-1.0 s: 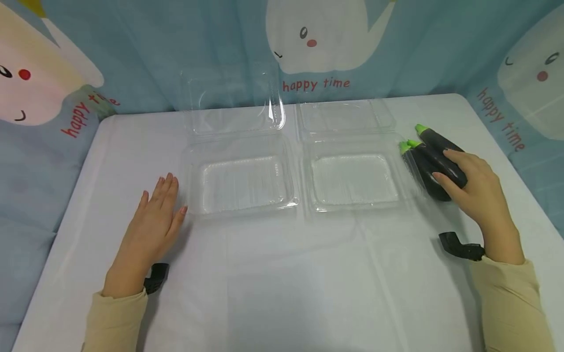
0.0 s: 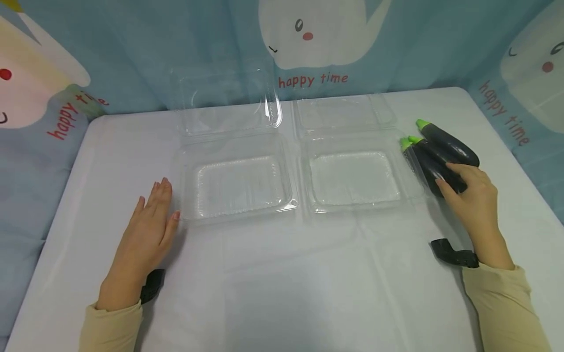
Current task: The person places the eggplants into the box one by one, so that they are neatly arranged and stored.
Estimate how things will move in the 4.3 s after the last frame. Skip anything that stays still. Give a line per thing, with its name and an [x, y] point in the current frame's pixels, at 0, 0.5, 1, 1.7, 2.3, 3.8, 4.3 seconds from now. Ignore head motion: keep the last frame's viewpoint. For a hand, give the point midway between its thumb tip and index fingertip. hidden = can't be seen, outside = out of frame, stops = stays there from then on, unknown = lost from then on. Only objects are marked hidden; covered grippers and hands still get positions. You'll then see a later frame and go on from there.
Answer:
dark purple eggplant with green stem: [440, 164] [438, 164] [438, 165] [437, 162] [440, 158] [439, 147] [432, 148]
right hand: [442, 173] [439, 176] [439, 177] [441, 174] [445, 171] [452, 162] [447, 164]

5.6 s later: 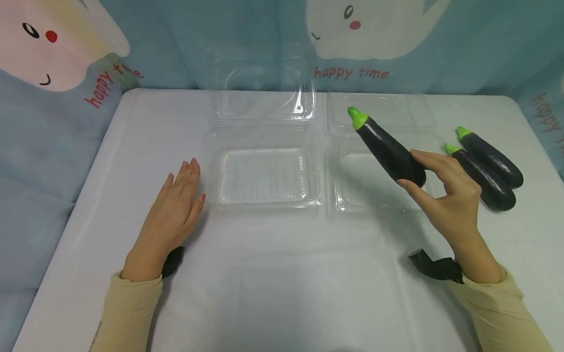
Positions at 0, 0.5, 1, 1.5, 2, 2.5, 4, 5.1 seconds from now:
dark purple eggplant with green stem: [387, 149] [351, 147] [311, 153] [285, 161] [271, 169] [267, 175] [266, 193] [266, 192]
right hand: [405, 167] [370, 164] [332, 167] [304, 172] [290, 178] [284, 180] [277, 192] [339, 182]

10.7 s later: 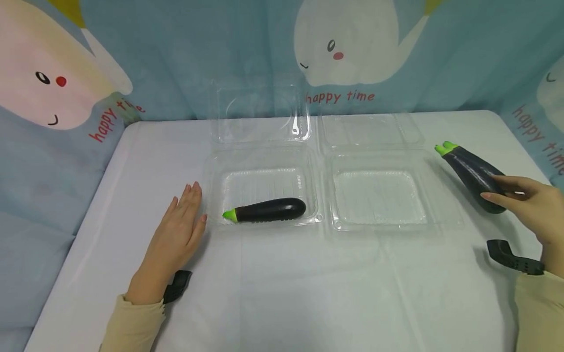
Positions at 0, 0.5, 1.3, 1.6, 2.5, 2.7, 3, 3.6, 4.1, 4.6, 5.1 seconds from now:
dark purple eggplant with green stem: [472, 180] [479, 173] [474, 165] [470, 164] [451, 164] [452, 164] [453, 163] [448, 162] [434, 162] [420, 159] [404, 157]
right hand: [491, 184] [500, 181] [493, 172] [488, 172] [470, 172] [471, 172] [471, 172] [466, 172] [451, 171] [439, 167] [426, 168]

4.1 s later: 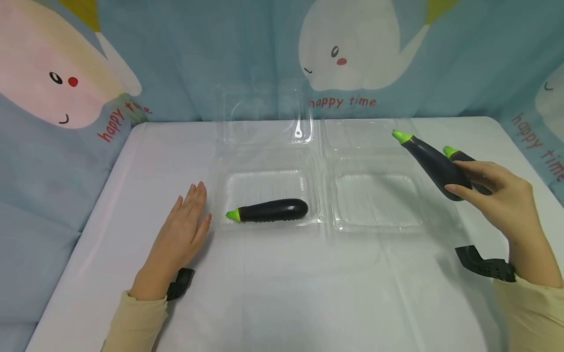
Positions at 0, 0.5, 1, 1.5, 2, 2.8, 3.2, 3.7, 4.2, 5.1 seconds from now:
dark purple eggplant with green stem: [434, 165] [420, 162] [405, 160] [393, 158] [382, 153] [359, 154] [345, 152] [326, 153] [305, 159] [276, 168]
right hand: [451, 174] [439, 171] [426, 171] [414, 170] [403, 166] [378, 164] [365, 161] [345, 160] [323, 162] [289, 170]

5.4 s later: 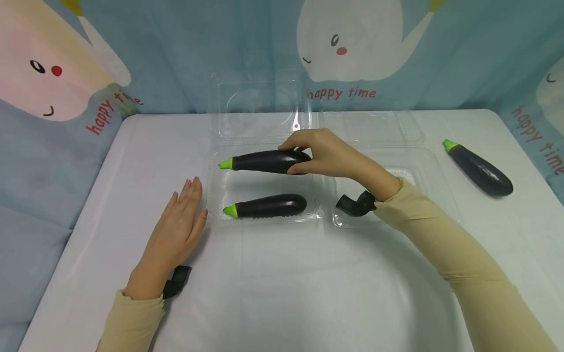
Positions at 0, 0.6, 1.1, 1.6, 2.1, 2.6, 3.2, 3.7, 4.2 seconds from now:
dark purple eggplant with green stem: [267, 161] [265, 165] [266, 168] [272, 175] [271, 181] stops
right hand: [279, 163] [275, 165] [273, 166] [278, 173] [282, 168] [295, 141] [311, 121] [309, 118] [308, 117]

